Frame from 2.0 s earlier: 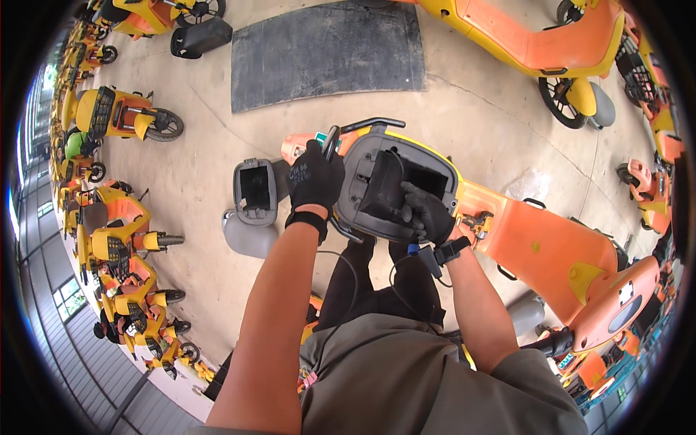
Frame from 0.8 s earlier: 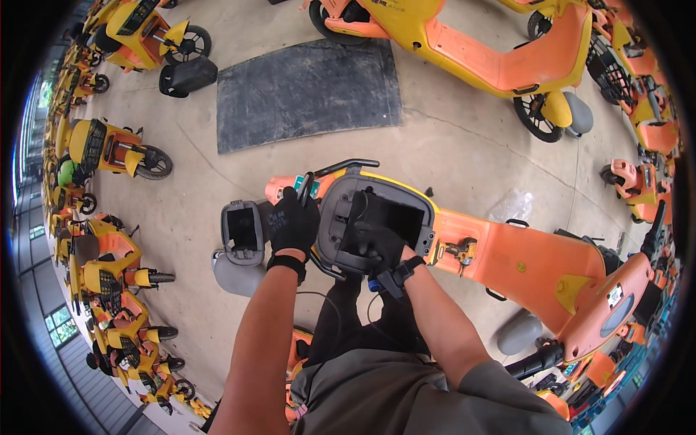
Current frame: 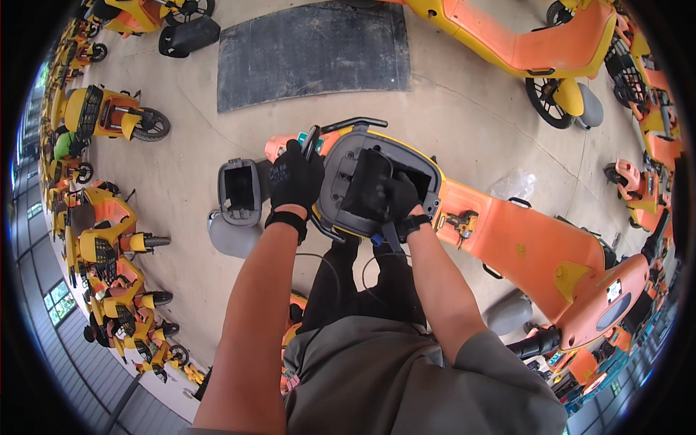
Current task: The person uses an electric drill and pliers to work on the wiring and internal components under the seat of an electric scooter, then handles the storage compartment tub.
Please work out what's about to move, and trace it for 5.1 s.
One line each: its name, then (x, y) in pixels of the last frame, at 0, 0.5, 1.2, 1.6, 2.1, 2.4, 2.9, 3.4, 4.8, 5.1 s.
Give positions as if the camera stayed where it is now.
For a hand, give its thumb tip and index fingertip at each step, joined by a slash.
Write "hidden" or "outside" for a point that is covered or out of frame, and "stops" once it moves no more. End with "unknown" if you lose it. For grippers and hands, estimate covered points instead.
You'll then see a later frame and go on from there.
black cable with blue connector: (377, 239) (367, 256) (399, 236) (378, 192) (378, 192) (378, 192) (378, 192) (378, 192) (378, 192) (364, 189)
right hand: (390, 175)/(378, 179) (383, 173)/(371, 171) (386, 166)/(383, 175) (438, 189)/(444, 187) (416, 198)/(434, 194) (419, 201)/(435, 198) (432, 202)/(449, 200) (431, 204)/(446, 201) (424, 175)/(438, 167) (363, 184)/(370, 173)

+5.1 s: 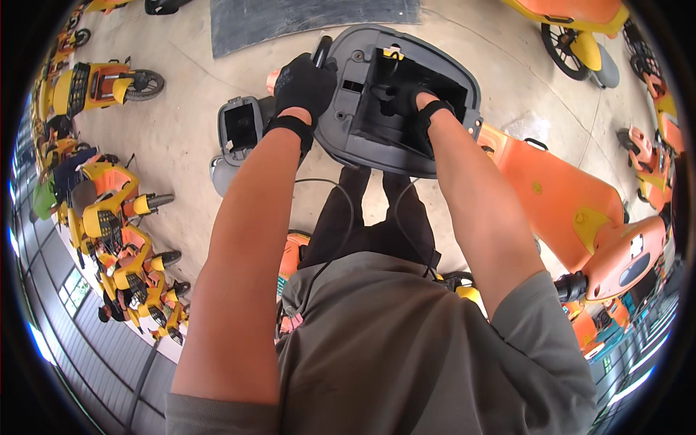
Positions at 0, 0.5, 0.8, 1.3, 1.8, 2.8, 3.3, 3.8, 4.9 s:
black cable with blue connector: (386, 98) (381, 120) (393, 105) (398, 89) (406, 92) (391, 67) (392, 57) (389, 57) (385, 59)
right hand: (378, 107)/(385, 98) (383, 111)/(379, 108) (391, 88)/(387, 92) (389, 85)/(387, 80) (393, 81)/(396, 69) (388, 70)/(383, 68) (382, 73)/(383, 67) (383, 71)/(387, 64) (385, 70)/(379, 68)

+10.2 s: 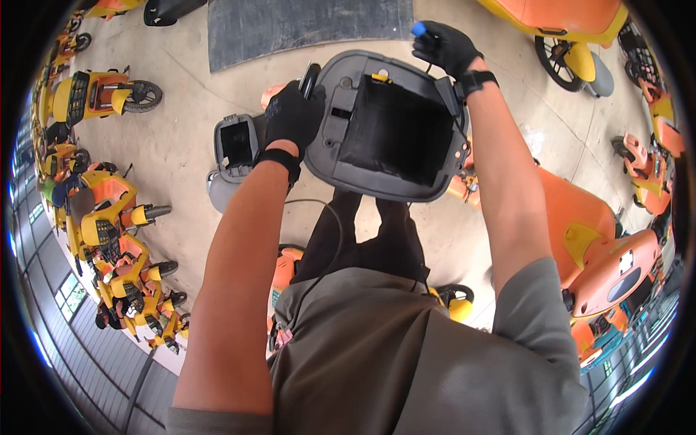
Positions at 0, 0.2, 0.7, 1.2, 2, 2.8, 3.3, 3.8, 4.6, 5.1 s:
black cable with blue connector: (420, 30) (480, 50) (481, 51) (402, 56) (386, 72) (370, 89) (375, 130) (372, 115) (378, 122) (374, 105)
right hand: (427, 22)/(417, 28) (479, 36)/(465, 42) (480, 48)/(470, 45) (395, 47)/(389, 45) (401, 60)/(386, 54) (379, 62)/(388, 68) (425, 42)/(418, 46) (369, 116)/(377, 98) (377, 103)/(369, 103) (370, 108)/(369, 103)

